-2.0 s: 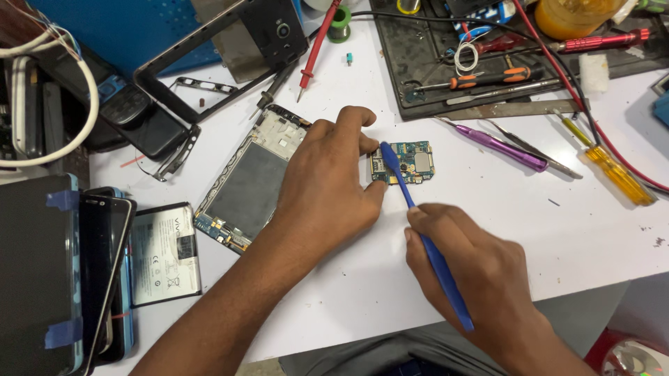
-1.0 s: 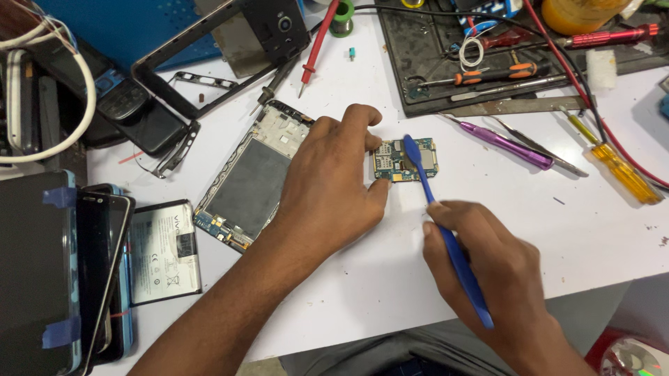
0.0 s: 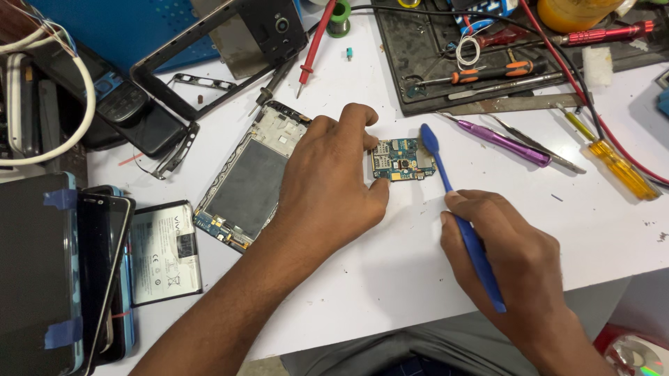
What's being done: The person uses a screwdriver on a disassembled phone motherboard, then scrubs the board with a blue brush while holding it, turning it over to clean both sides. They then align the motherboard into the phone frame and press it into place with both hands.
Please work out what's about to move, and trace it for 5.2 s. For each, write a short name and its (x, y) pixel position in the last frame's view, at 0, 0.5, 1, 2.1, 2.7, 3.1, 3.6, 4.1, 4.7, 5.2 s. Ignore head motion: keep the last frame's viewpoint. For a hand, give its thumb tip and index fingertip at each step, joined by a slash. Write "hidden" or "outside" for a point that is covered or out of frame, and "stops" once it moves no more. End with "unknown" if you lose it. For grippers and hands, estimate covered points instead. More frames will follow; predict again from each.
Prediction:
blue toothbrush: (461, 219) (469, 234) (467, 267) (450, 268) (446, 253) (441, 215) (458, 249) (439, 213) (467, 244) (437, 232)
right hand: (447, 222)/(454, 206) (451, 234)/(462, 222) (447, 257)/(461, 250) (433, 261)/(442, 254) (427, 246)/(437, 235) (428, 218)/(433, 202) (438, 244)/(450, 232) (425, 216)/(433, 200) (448, 240)/(460, 225) (422, 235)/(426, 217)

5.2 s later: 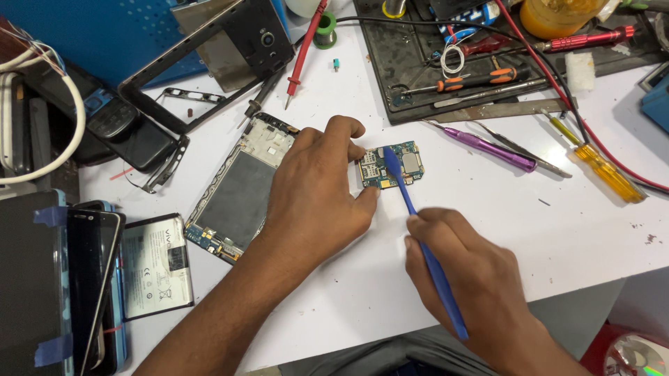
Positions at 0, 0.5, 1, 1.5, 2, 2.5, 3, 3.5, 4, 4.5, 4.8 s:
blue toothbrush: (424, 243) (456, 244) (421, 258) (412, 239) (494, 250) (484, 251) (474, 289) (463, 272) (466, 277) (488, 264) (508, 239)
phone motherboard: (391, 165) (390, 166) (392, 165) (391, 166) (394, 169) (395, 192) (396, 198) (396, 199) (397, 198) (400, 193) (401, 194)
left hand: (368, 190)/(356, 133) (366, 189)/(357, 136) (371, 191)/(357, 135) (371, 189)/(355, 134) (395, 208)/(372, 153) (395, 219)/(403, 141) (397, 221)/(400, 144) (398, 222)/(401, 142) (398, 224)/(397, 144) (398, 224)/(402, 143) (407, 231)/(403, 146)
right hand: (410, 246)/(413, 228) (436, 244)/(446, 227) (406, 259)/(411, 239) (397, 243)/(400, 222) (475, 240)/(480, 226) (471, 245)/(479, 233) (461, 271)/(467, 269) (446, 256)/(455, 254) (451, 259)/(463, 259) (469, 250)/(478, 242) (490, 233)/(495, 222)

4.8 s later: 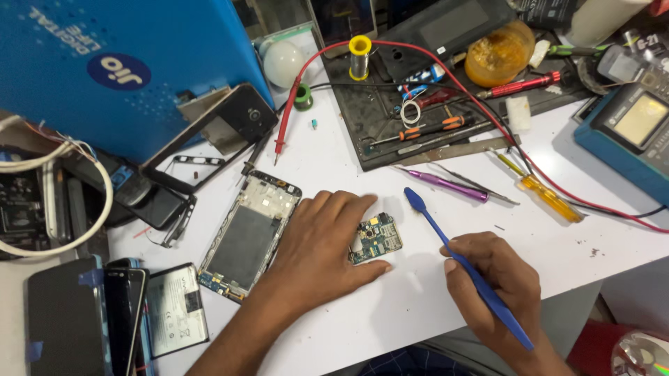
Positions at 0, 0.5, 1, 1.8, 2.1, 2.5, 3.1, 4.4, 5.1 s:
blue toothbrush: (467, 268) (470, 262) (469, 266) (475, 268) (483, 268) (453, 325) (417, 331) (460, 322) (408, 245)
phone motherboard: (374, 238) (365, 211) (370, 216) (350, 239) (351, 230) (353, 232) (354, 245) (334, 241) (354, 246)
left hand: (382, 269)/(372, 199) (378, 233)/(358, 196) (377, 241)/(359, 187) (321, 220)/(374, 200) (327, 204)/(378, 191) (292, 193)/(380, 200) (285, 200)/(382, 216) (279, 203)/(337, 211) (284, 204)/(351, 218)
right hand: (453, 264)/(456, 254) (455, 257)/(454, 248) (456, 261)/(453, 252) (460, 262)/(459, 249) (469, 259)/(468, 244) (443, 322)/(444, 299) (399, 323)/(395, 308) (446, 318)/(438, 294) (454, 237)/(428, 216)

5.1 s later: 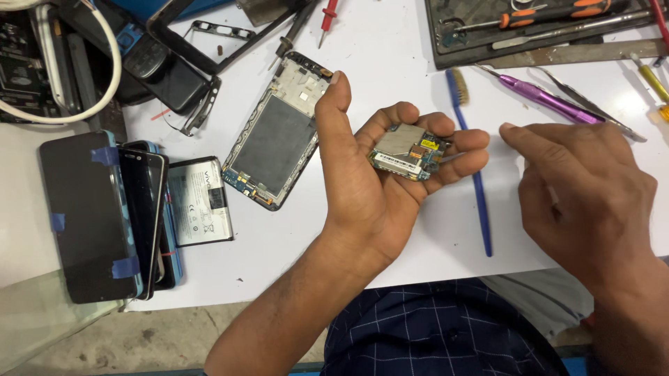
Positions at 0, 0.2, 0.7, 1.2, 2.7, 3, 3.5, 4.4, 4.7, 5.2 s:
blue toothbrush: (473, 163) (473, 163) (473, 163) (473, 163) (473, 163) (473, 163) (473, 163) (473, 163) (487, 161) (539, 112)
phone motherboard: (409, 151) (417, 155) (426, 160) (436, 174) (417, 113) (414, 115) (409, 115) (374, 115) (382, 123) (384, 119)
left hand: (328, 85)/(410, 117) (334, 87)/(418, 119) (346, 86)/(430, 123) (392, 104)/(439, 133) (417, 98)/(417, 77) (418, 108)/(414, 83) (414, 113)/(408, 82) (326, 64)/(430, 75) (340, 69)/(440, 85) (352, 74)/(431, 76)
right hand: (533, 160)/(508, 128) (524, 173)/(517, 144) (508, 190)/(501, 167) (458, 216)/(484, 188) (444, 136)/(440, 112) (443, 144)/(438, 122) (439, 141)/(434, 133) (457, 158)/(479, 134) (480, 160)/(483, 143) (494, 162)/(532, 118)

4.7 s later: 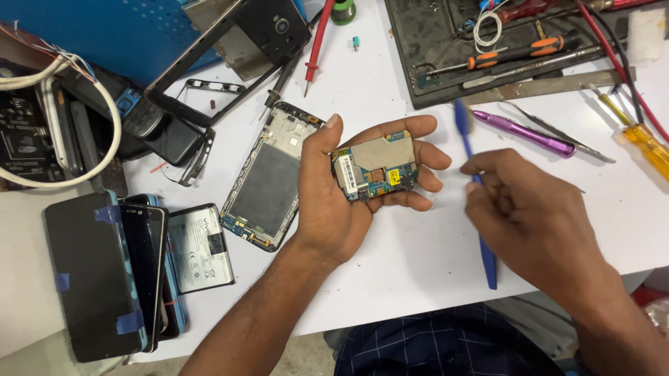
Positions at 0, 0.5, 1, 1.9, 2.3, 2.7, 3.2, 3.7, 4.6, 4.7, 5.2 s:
blue toothbrush: (479, 193) (521, 149) (473, 264) (452, 269) (458, 269) (468, 258) (474, 257) (480, 256) (480, 252) (471, 255) (433, 268)
left hand: (332, 121)/(427, 127) (344, 123)/(418, 118) (336, 113)/(418, 120) (329, 113)/(413, 128) (324, 115)/(408, 132) (331, 109)/(421, 126) (331, 114)/(419, 130) (326, 113)/(414, 119) (339, 116)/(423, 130) stops
right hand: (473, 191)/(474, 174) (486, 194)/(516, 152) (460, 266)/(452, 219) (434, 250)/(428, 229) (451, 249)/(441, 229) (452, 237)/(448, 225) (466, 238)/(465, 228) (473, 241)/(469, 227) (458, 231)/(460, 220) (454, 237)/(453, 224) (424, 253)/(416, 238)

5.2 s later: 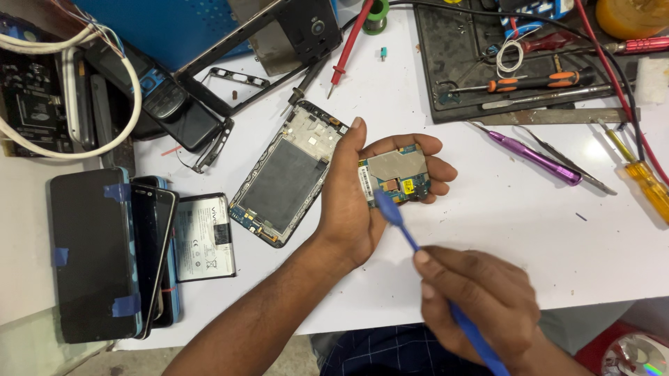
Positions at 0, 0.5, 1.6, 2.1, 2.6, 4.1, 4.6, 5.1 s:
blue toothbrush: (439, 284) (434, 292) (449, 289) (462, 284) (478, 287) (581, 131) stops
phone motherboard: (394, 175) (392, 174) (390, 173) (389, 174) (388, 174) (401, 172) (424, 199) (439, 192)
left hand: (353, 123)/(438, 144) (352, 122)/(430, 143) (346, 120)/(427, 141) (346, 120)/(427, 143) (343, 120)/(426, 143) (388, 138)/(438, 137) (401, 140)/(445, 141) (406, 143)/(441, 143)
right hand: (429, 268)/(424, 253) (419, 287)/(415, 264) (437, 282)/(436, 267) (448, 268)/(446, 260) (464, 267)/(466, 261) (634, 134)/(605, 86) (444, 238)/(456, 169) (453, 229)/(473, 173)

